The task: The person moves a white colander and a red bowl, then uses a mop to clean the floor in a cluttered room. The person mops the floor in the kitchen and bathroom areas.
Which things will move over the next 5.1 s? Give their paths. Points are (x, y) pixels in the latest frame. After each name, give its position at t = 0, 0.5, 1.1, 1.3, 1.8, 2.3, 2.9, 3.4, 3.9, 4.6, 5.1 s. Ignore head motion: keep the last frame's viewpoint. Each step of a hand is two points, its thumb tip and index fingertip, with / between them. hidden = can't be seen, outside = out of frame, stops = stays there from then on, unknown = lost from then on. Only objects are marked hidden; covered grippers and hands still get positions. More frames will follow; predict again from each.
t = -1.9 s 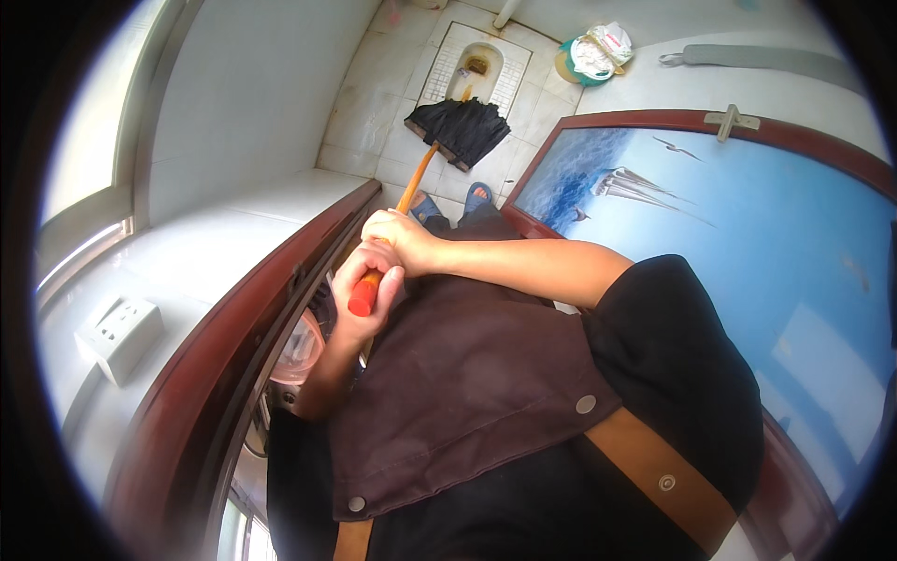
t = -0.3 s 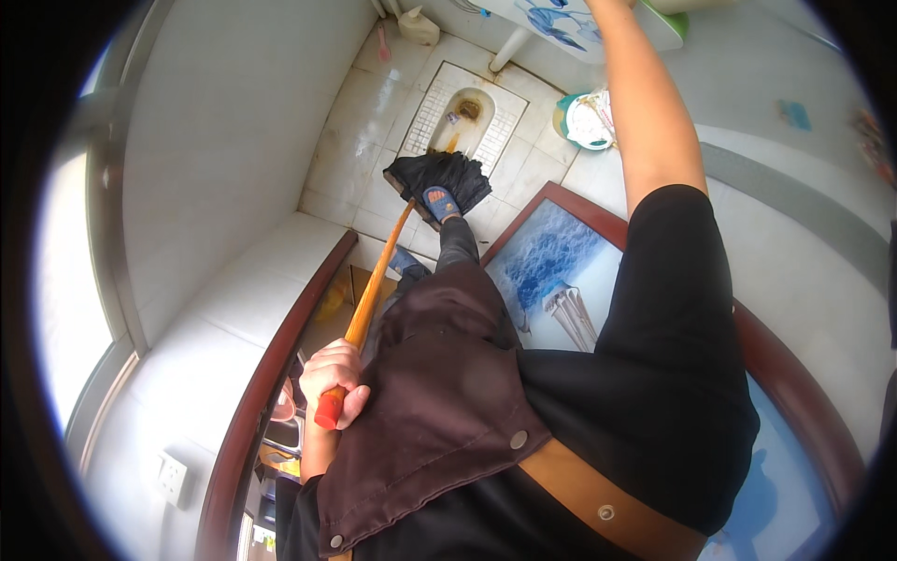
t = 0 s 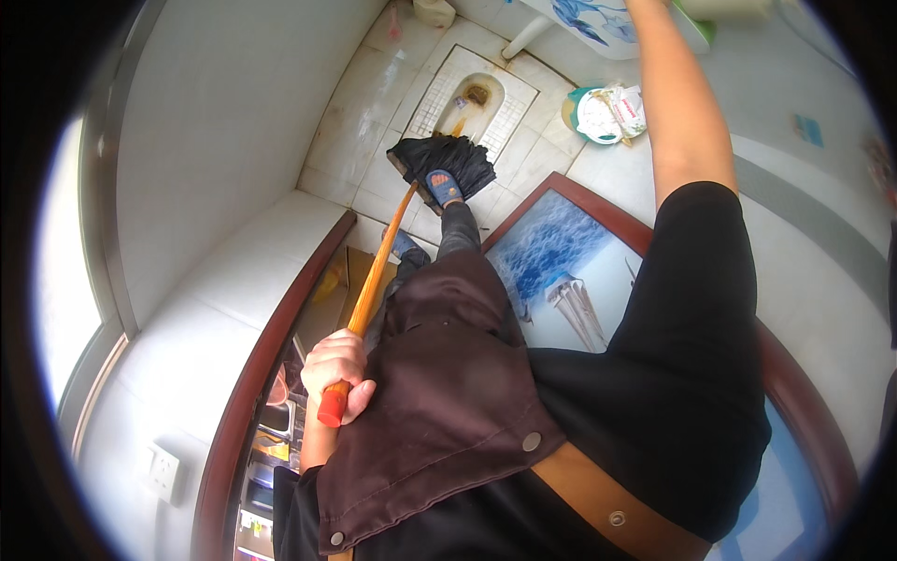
wooden-handled mop with black strips: (392, 233) (384, 236) (379, 234) (377, 233) (378, 230) (373, 225) (364, 250) (364, 239) (364, 230) (367, 215) (337, 239)
left hand: (379, 385)/(357, 383) (376, 388)/(354, 387) (370, 383)/(350, 382) (363, 385)/(345, 384) (360, 386)/(343, 385) (366, 374)/(352, 376) (383, 394)/(372, 399) (367, 360)/(355, 367) (368, 347)/(353, 352) (368, 343)/(355, 349) (335, 342)/(325, 351)

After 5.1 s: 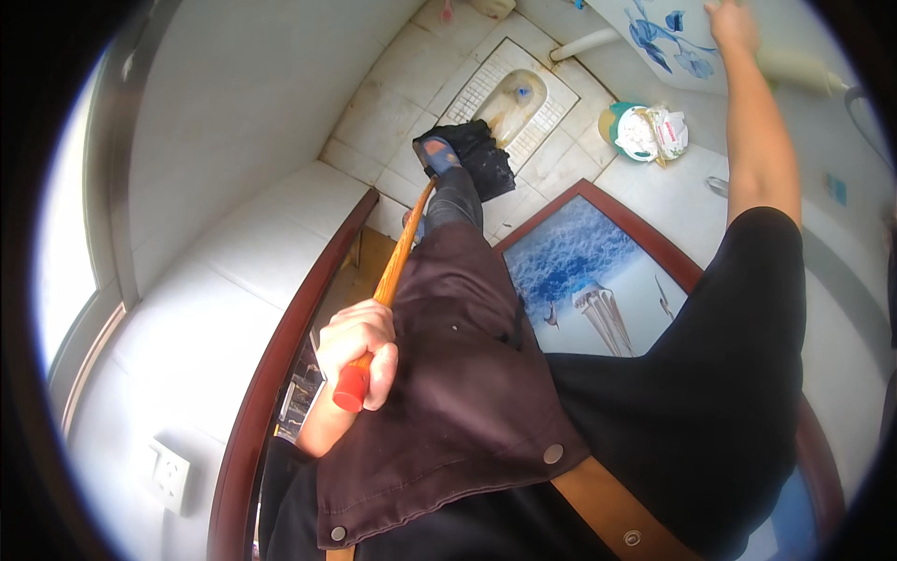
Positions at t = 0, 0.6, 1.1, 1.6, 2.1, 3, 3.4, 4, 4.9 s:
wooden-handled mop with black strips: (411, 229) (385, 244) (378, 246) (357, 221) (358, 211) (394, 201) (414, 196) (425, 178) (440, 240)
left hand: (397, 346)/(384, 355) (364, 341)/(358, 359) (355, 350)/(346, 362) (341, 343)/(330, 353) (320, 325)/(314, 339) (338, 295)/(332, 311) (355, 296)/(348, 313) (364, 286)/(354, 305) (391, 319)/(381, 335)
right hand: outside/(725, 3) (709, 0)/(727, 4) (712, 4)/(729, 9) (718, 9)/(740, 16) (716, 12)/(737, 15) (708, 7)/(731, 10) (707, 6)/(729, 9) (706, 10)/(727, 14) outside

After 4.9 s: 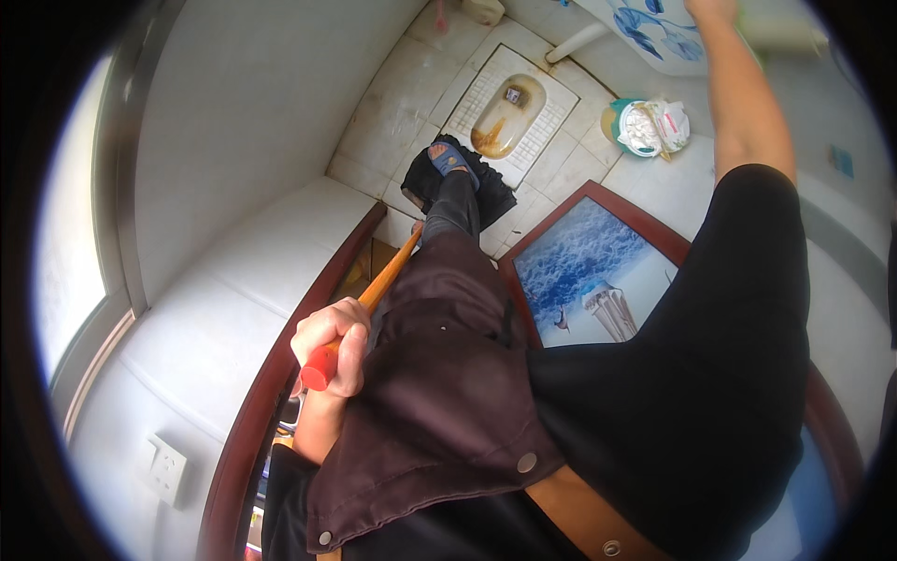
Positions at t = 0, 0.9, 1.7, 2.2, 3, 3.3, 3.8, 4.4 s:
wooden-handled mop with black strips: (408, 248) (420, 237) (405, 238) (372, 194) (320, 226) (319, 232) (342, 218) (368, 215)
left hand: (362, 329)/(353, 346) (379, 333)/(370, 347) (373, 334)/(363, 349) (341, 297)/(330, 313) (299, 310)/(292, 324) (298, 305)/(291, 321) (315, 297)/(308, 313) (336, 299)/(328, 315)

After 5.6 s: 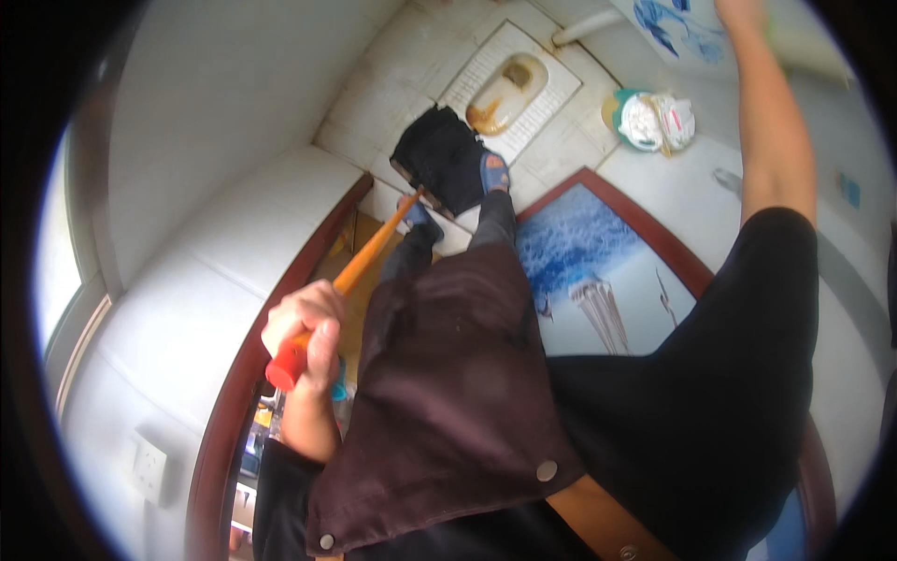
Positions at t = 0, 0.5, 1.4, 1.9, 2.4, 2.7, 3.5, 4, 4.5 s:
wooden-handled mop with black strips: (392, 223) (328, 318) (396, 351) (374, 415) (363, 453) (355, 391) (375, 334) (449, 365) (437, 362)
left hand: (335, 320)/(325, 331) (322, 358)/(307, 363) (351, 392)/(353, 386) (346, 426)/(346, 419) (327, 449)/(327, 443) (299, 474)/(294, 454) (291, 426)/(291, 418) (372, 394)/(378, 389) (356, 386)/(367, 382)
right hand: outside (473, 147)/(469, 125) (399, 342)/(405, 350) unknown

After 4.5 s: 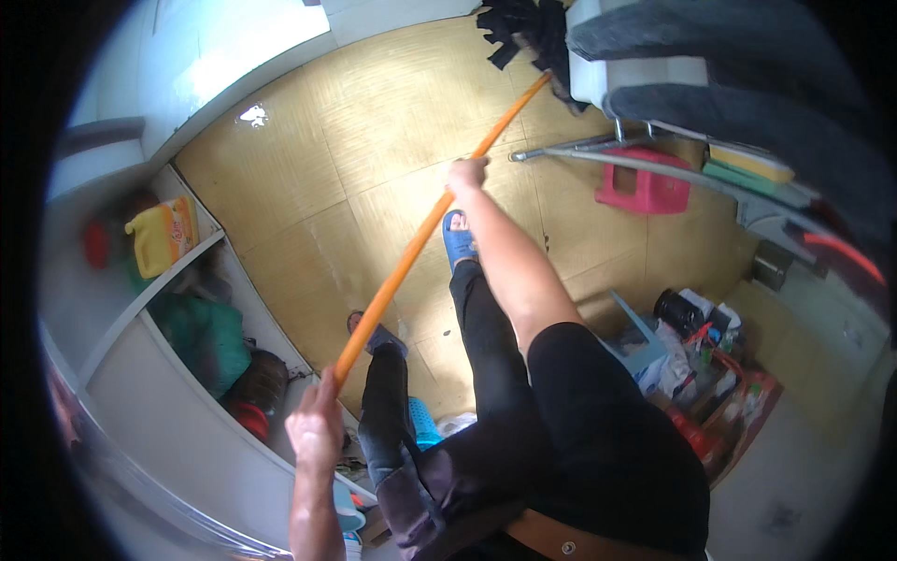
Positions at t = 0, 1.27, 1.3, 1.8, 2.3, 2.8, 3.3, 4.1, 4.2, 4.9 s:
wooden-handled mop with black strips: (460, 182) (491, 313) (500, 317) (475, 284) (515, 269) (535, 273) (521, 289) (676, 219) (676, 202) (737, 266)
small pink plastic stool: (643, 182) (643, 182) (643, 182) (656, 187) (665, 225) (649, 326) (644, 312) stops
left hand: (327, 401)/(333, 369) (269, 545)/(261, 527) (279, 544)/(272, 522) (354, 521)/(326, 508) (503, 421)/(481, 410) (529, 377)/(512, 365) (448, 521)/(419, 529) (680, 256)/(680, 237) (688, 226)/(694, 217) (723, 262)/(725, 256)
right hand: (463, 156)/(475, 159) (437, 337)/(443, 337) (454, 333)/(458, 335) (646, 199)/(644, 204) (665, 236)/(673, 240) (651, 342)/(659, 345) (503, 287)/(495, 297) (647, 194)/(647, 195) (657, 182)/(654, 182) (690, 308)/(684, 302)

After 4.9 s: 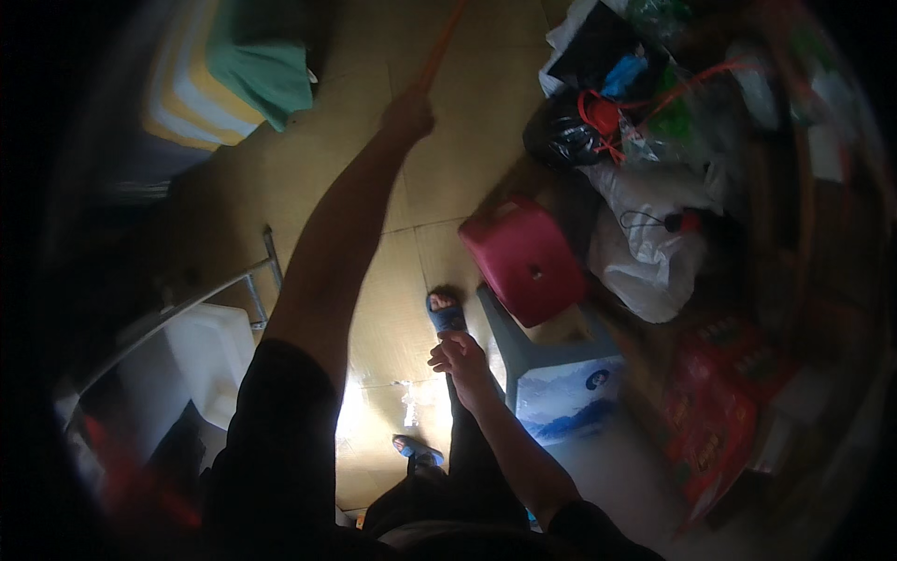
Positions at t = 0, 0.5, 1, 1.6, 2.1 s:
wooden-handled mop with black strips: (443, 45) (354, 198) (350, 382) (412, 100) (413, 33)
left hand: (423, 111)/(417, 95) (313, 363)/(302, 342) outside (319, 259)/(307, 264) (351, 103)/(347, 99)
right hand: (444, 338)/(440, 334) (391, 304)/(394, 300) (327, 459)/(328, 462) (421, 313)/(422, 300) (454, 393)/(445, 388)

